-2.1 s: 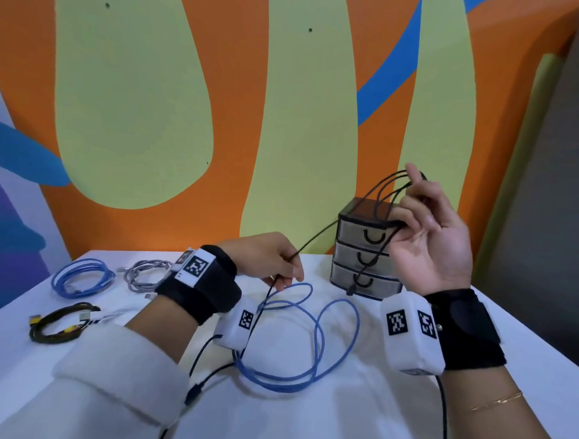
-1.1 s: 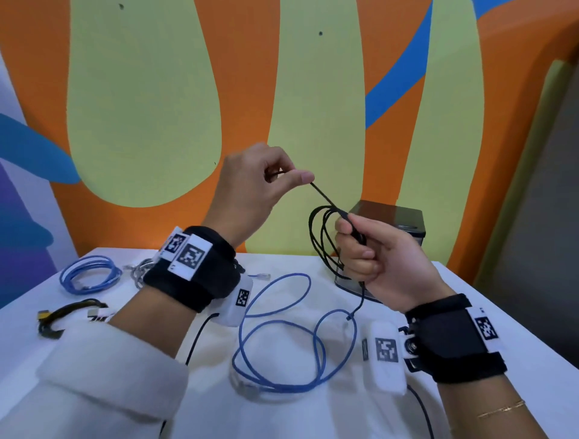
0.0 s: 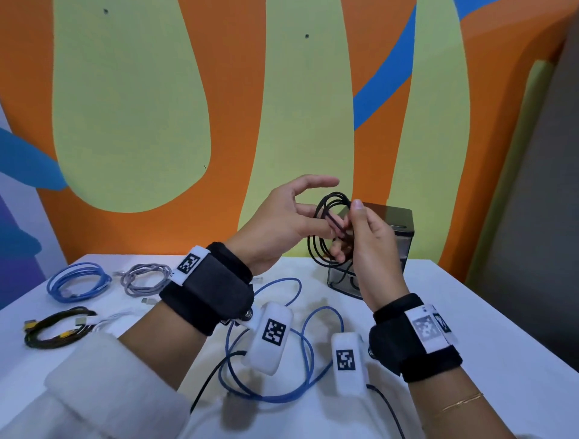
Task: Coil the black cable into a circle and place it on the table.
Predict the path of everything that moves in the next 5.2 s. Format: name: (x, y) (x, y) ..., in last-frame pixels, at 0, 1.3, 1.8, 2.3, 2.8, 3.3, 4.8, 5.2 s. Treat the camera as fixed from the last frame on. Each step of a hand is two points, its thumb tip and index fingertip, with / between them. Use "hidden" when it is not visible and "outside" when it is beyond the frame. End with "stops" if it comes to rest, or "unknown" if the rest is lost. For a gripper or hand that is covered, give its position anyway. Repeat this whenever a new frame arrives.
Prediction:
black USB cable: (329, 229) (340, 227) (332, 233) (348, 215) (352, 230) (313, 246) (299, 254) (314, 227)
left hand: (328, 235)/(335, 188) (321, 189)/(335, 219) (331, 190)/(333, 217) (322, 215)/(327, 228) (352, 213)/(332, 195) (320, 258)/(319, 253) (286, 222)/(291, 232) (279, 228)/(278, 242)
right hand: (359, 202)/(346, 226) (369, 204)/(364, 212) (363, 197)/(351, 217) (384, 198)/(375, 212) (378, 206)/(363, 227) (337, 213)/(329, 238) (316, 218)/(313, 242) (346, 202)/(337, 216)

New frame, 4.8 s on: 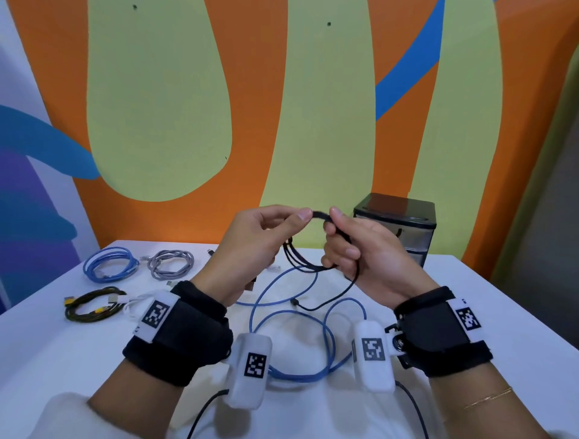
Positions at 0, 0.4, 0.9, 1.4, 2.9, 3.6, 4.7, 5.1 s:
black USB cable: (317, 242) (331, 216) (318, 218) (330, 222) (316, 242) (316, 236) (281, 224) (322, 209)
left hand: (304, 210)/(309, 220) (297, 216)/(296, 231) (302, 223)/(295, 211) (308, 231)/(308, 214) (310, 242)/(296, 205) (298, 221)/(299, 228) (241, 190)/(251, 227) (276, 221)/(289, 246)
right hand: (334, 207)/(331, 230) (365, 192)/(355, 205) (353, 200)/(342, 217) (367, 199)/(358, 216) (337, 198)/(322, 222) (342, 199)/(331, 223) (302, 217)/(291, 242) (356, 201)/(351, 227)

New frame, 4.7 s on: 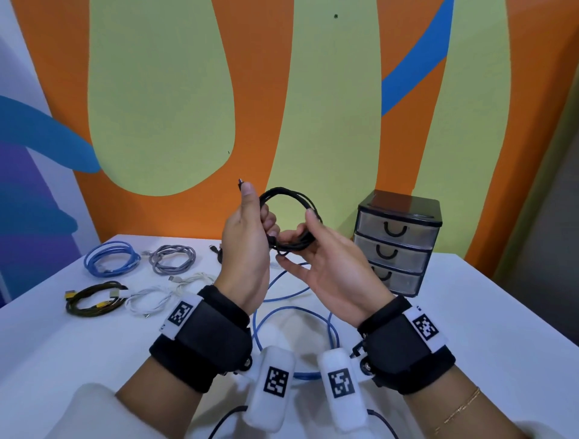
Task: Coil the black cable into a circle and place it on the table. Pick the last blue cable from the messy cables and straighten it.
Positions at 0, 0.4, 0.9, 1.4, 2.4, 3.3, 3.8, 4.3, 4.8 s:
black USB cable: (288, 219) (329, 204) (361, 212) (320, 223) (292, 217) (237, 279) (241, 279) (250, 279) (250, 279)
blue network cable: (294, 330) (294, 330) (294, 330) (294, 330) (294, 330) (368, 258) (339, 279) (274, 229) (288, 258)
left hand: (246, 185)/(256, 222) (281, 216)/(294, 242) (315, 216)/(321, 217) (300, 229)/(279, 206) (273, 209)/(267, 216) (224, 264)/(209, 265) (338, 237)/(332, 258) (196, 158)/(212, 181) (252, 202)/(268, 205)
right hand: (308, 213)/(297, 238) (363, 197)/(358, 223) (399, 204)/(382, 219) (332, 198)/(347, 223) (308, 219)/(311, 211) (416, 189)/(407, 211) (353, 205)/(358, 231) (384, 217)/(378, 235) (396, 223)/(380, 236)

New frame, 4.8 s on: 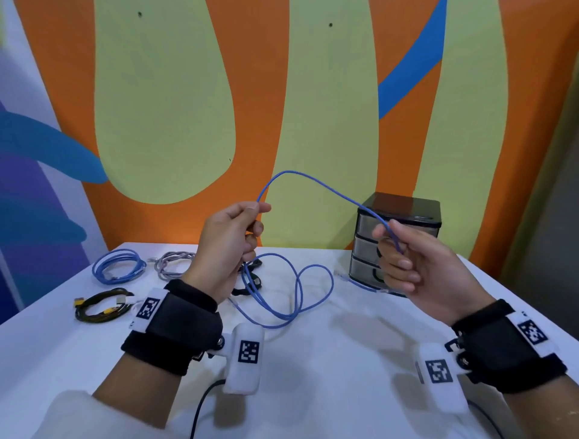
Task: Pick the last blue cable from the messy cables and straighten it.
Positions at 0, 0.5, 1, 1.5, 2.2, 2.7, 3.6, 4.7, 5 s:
blue network cable: (285, 262) (309, 274) (327, 296) (350, 328) (311, 275) (340, 266) (269, 227) (318, 231) (320, 233)
left hand: (252, 208)/(267, 211) (273, 202)/(286, 214) (312, 257)/(308, 269) (371, 325)/(385, 310) (307, 231)/(280, 256) (346, 274)/(319, 304) (203, 197)/(214, 209) (269, 222)/(284, 224) (280, 229)/(282, 238)
right hand: (392, 226)/(376, 239) (378, 238)/(348, 230) (415, 205)/(388, 188) (366, 222)/(340, 225) (370, 223)/(379, 259) (367, 193)/(350, 184) (351, 243)/(337, 258) (338, 244)/(341, 256) (341, 239)/(346, 258)

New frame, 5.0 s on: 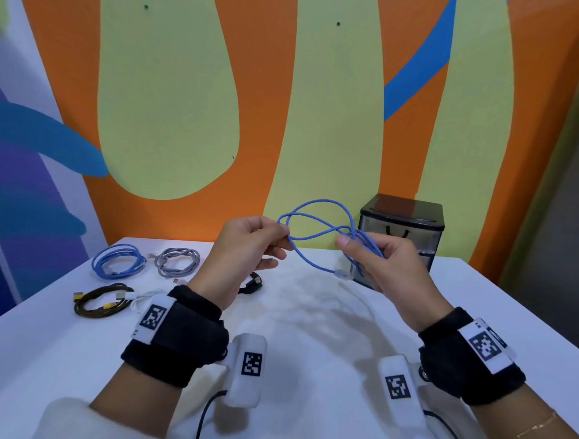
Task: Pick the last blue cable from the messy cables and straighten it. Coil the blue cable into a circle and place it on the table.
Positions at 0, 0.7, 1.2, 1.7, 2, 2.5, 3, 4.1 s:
blue network cable: (326, 234) (336, 247) (320, 252) (354, 233) (362, 241) (349, 265) (351, 258) (365, 228)
left hand: (284, 228)/(286, 238) (292, 209)/(289, 230) (262, 208)/(266, 217) (194, 181)/(203, 191) (193, 201)/(201, 213) (229, 211)/(244, 194) (229, 181)/(224, 203) (324, 282)/(311, 277)
right hand: (345, 240)/(349, 259) (388, 212)/(374, 247) (345, 241)/(351, 275) (372, 219)/(369, 244) (369, 243)/(367, 239) (355, 290)/(340, 266) (378, 267)/(365, 264) (385, 217)/(370, 235)

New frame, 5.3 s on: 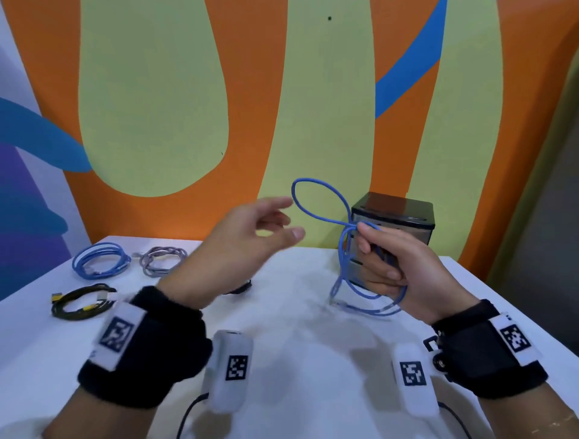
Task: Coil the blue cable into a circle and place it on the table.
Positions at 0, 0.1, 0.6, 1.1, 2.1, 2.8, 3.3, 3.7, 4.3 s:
blue network cable: (348, 244) (343, 249) (336, 274) (327, 261) (369, 259) (354, 253) (363, 256) (334, 264) (331, 283)
left hand: (301, 231)/(296, 201) (317, 250)/(317, 224) (309, 238)/(322, 218) (260, 193)/(266, 188) (364, 302)/(352, 304) (294, 239)/(302, 231) (303, 318)/(337, 281) (277, 221)/(285, 221) (329, 251)/(318, 263)
right hand: (363, 227)/(371, 252) (354, 233)/(365, 258) (345, 248)/(361, 271) (356, 246)/(373, 267) (357, 222)/(341, 224) (375, 210)/(366, 231) (345, 242)/(336, 225) (338, 246)/(317, 265) (357, 220)/(366, 263)

